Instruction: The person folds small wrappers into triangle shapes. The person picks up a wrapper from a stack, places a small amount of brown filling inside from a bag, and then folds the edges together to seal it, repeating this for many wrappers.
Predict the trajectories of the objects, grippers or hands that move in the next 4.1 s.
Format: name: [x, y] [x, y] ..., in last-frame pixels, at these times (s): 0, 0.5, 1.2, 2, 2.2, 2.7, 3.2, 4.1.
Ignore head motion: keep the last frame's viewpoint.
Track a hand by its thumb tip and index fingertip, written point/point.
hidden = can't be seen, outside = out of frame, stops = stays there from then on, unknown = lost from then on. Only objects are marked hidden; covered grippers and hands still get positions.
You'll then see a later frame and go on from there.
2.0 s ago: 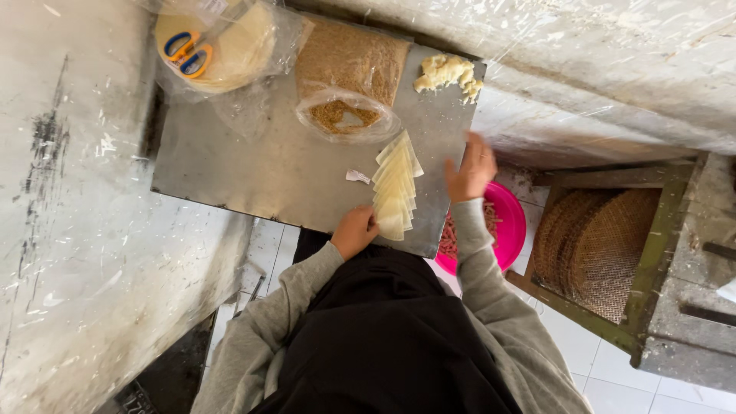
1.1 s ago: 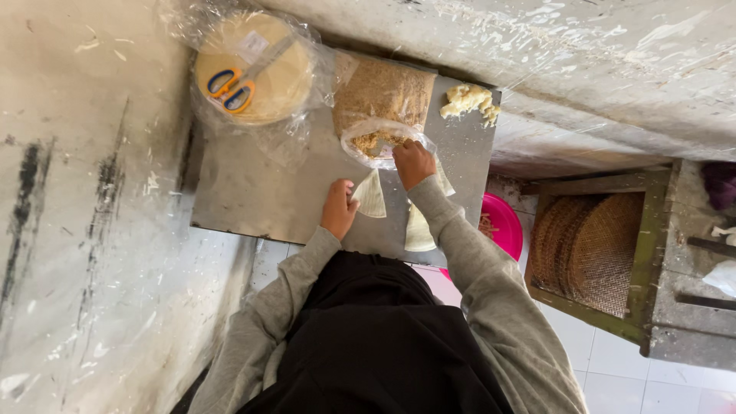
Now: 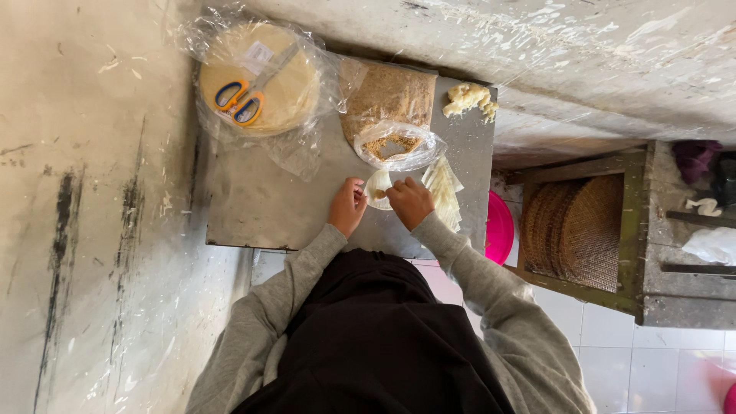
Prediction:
small white plastic spoon: [383, 193] [397, 182] [388, 141] stops
left hand: [367, 196]/[361, 183] [368, 200]/[362, 187] [365, 216]/[362, 196] [371, 213]/[370, 208] [371, 203]/[366, 204] [375, 216]/[364, 203] [368, 202]/[362, 200] [362, 206]/[367, 200]
right hand: [391, 193]/[394, 195] [403, 183]/[403, 186] [390, 209]/[402, 202] [380, 220]/[386, 209] [384, 206]/[386, 200] [381, 211]/[386, 199] [383, 201]/[386, 187] [384, 209]/[385, 201]

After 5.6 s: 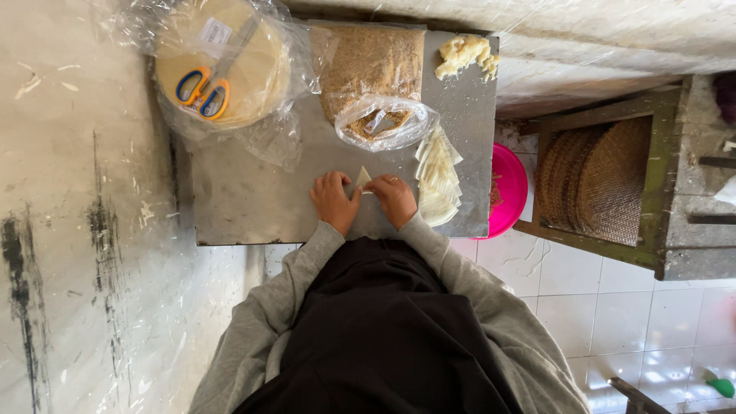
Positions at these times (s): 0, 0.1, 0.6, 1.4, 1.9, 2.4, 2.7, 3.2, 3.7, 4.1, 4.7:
pale triangular wrapper: [363, 183] [364, 182] [366, 165] [445, 176] [455, 174] [428, 183] [467, 186] [457, 187] [477, 204] [479, 210] [466, 198]
left hand: [359, 189]/[347, 182] [359, 187]/[348, 177] [345, 185]/[336, 173] [437, 182]/[437, 175] [456, 182]/[452, 171] [429, 190]/[423, 179] [462, 193]/[459, 180] [457, 194]/[455, 178] [473, 210]/[485, 197] [474, 213]/[487, 202] [468, 205]/[472, 192]
right hand: [372, 190]/[366, 186] [381, 202]/[368, 187] [388, 176]/[371, 153] [461, 185]/[458, 175] [502, 142]/[503, 129] [492, 100]/[478, 81] [517, 183]/[494, 175] [504, 202]/[495, 198] [499, 211]/[497, 209] [497, 209]/[491, 203] [508, 218]/[485, 200]

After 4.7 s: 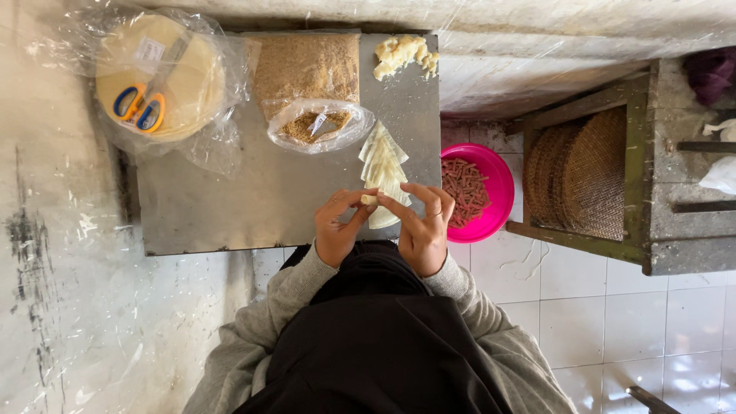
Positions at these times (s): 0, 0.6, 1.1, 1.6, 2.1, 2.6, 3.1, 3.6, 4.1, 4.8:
small white plastic spoon: [317, 123] [317, 123] [317, 123] [317, 123] [324, 131] [328, 128] [329, 124] [335, 145] [319, 185] [332, 140]
pale triangular wrapper: [369, 199] [375, 195] [475, 196] hidden hidden hidden hidden hidden hidden hidden
pale triangular wrapper: hidden hidden [384, 205] [382, 199] [321, 199] [317, 187] [317, 187] [316, 181] [308, 184] [309, 187]
left hand: [374, 205]/[374, 192] [373, 201]/[374, 185] [383, 221]/[361, 210] [367, 208]/[360, 203] [304, 204]/[310, 170] [308, 192]/[296, 172] [315, 194]/[303, 179] [314, 189]/[302, 177] [308, 191]/[300, 181] [308, 194]/[301, 182]
right hand: [415, 216]/[384, 200] [405, 211]/[396, 201] [485, 197]/[490, 189] [401, 162]/[397, 152] [331, 128]/[326, 124] [331, 130]/[326, 128] [323, 127]/[322, 117] [338, 149]/[337, 142] [330, 182]/[326, 182] [346, 140]/[346, 134]

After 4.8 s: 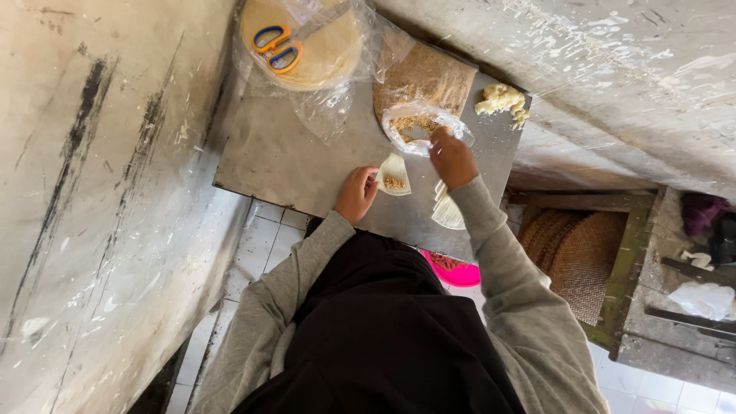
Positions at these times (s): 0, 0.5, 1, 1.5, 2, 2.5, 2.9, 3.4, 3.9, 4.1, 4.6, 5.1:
small white plastic spoon: [422, 143] [410, 129] stops
pale triangular wrapper: [393, 176] [395, 173] [394, 171] [396, 171] [392, 166] [393, 161] [390, 160] [391, 162] [387, 192] [385, 191] [397, 173] [514, 214]
left hand: [378, 183]/[376, 170] [384, 189]/[379, 172] [381, 186]/[375, 169] [380, 191]/[389, 177] [378, 177]/[382, 172] [380, 173]/[380, 169] [383, 169]/[376, 168] [384, 170]/[379, 164] [382, 203]/[374, 194] [373, 191]/[366, 177] [353, 190]/[345, 177] [443, 215]/[436, 212]
right hand: [431, 147]/[434, 143] [419, 166]/[428, 164] [399, 187]/[405, 182] [393, 196]/[398, 183] [395, 179]/[396, 174] [400, 177]/[396, 170] [392, 171]/[396, 169] [396, 172]/[395, 166] [398, 208]/[390, 200] [396, 217]/[391, 195] [410, 191]/[406, 159] [510, 224]/[514, 220]

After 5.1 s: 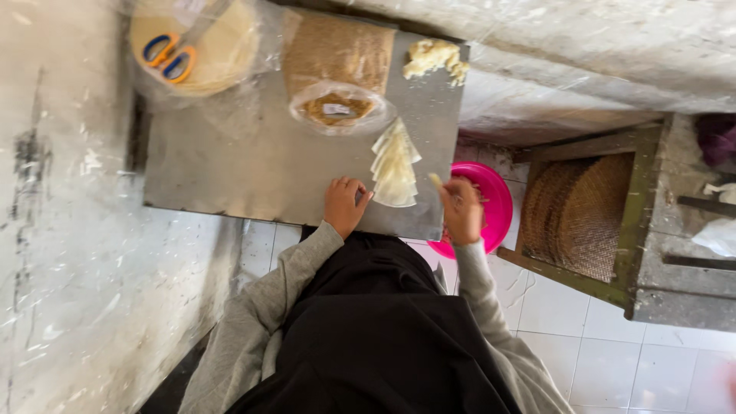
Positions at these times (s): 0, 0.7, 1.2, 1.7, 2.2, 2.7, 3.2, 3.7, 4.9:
small white plastic spoon: [336, 109] [336, 109] [336, 109] [335, 104] [347, 112] [345, 112] [342, 111] [341, 117] [322, 173]
pale triangular wrapper: [394, 186] [408, 188] [373, 206] [314, 170] [338, 176] [299, 169] [319, 182] [321, 167] [312, 166]
left hand: [371, 194]/[363, 192] [401, 202]/[390, 197] [358, 198]/[358, 188] [307, 181]/[292, 162] [328, 177]/[323, 162] [290, 176]/[282, 151] [308, 187]/[326, 168] [306, 174]/[298, 152] [305, 182]/[297, 158]
right hand: [443, 192]/[447, 188] [450, 202]/[445, 194] [431, 206]/[419, 193] [339, 114]/[339, 107] [344, 107]/[345, 105] [343, 106]/[342, 104] [337, 108]/[337, 102] [341, 110]/[341, 105] [328, 176]/[326, 173]

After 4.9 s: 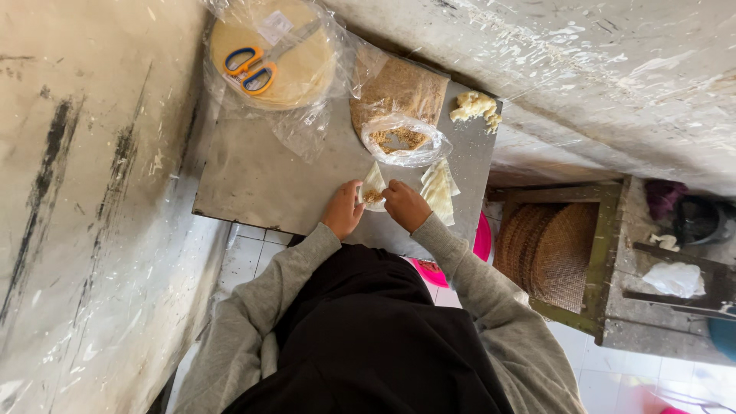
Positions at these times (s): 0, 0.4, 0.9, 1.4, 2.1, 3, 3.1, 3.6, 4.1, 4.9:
small white plastic spoon: [376, 197] [411, 156] [388, 136] stops
pale triangular wrapper: [374, 191] [377, 193] [369, 194] [363, 189] [370, 188] [368, 180] [367, 179] [370, 177] [368, 178] [368, 171]
left hand: [364, 205]/[360, 182] [363, 208]/[365, 185] [357, 207]/[355, 185] [352, 203]/[353, 185] [356, 203]/[361, 198] [361, 185]/[359, 183] [362, 185]/[359, 182] [357, 191]/[363, 183] [362, 182]/[356, 180] [363, 178]/[360, 175]
right hand: [388, 201]/[387, 198] [412, 163]/[416, 157] [384, 206]/[396, 203] [371, 203]/[375, 201] [370, 213]/[375, 200] [372, 189]/[373, 184] [372, 188]/[372, 183] [368, 199]/[371, 188] [369, 187]/[376, 184] [373, 187]/[374, 180]

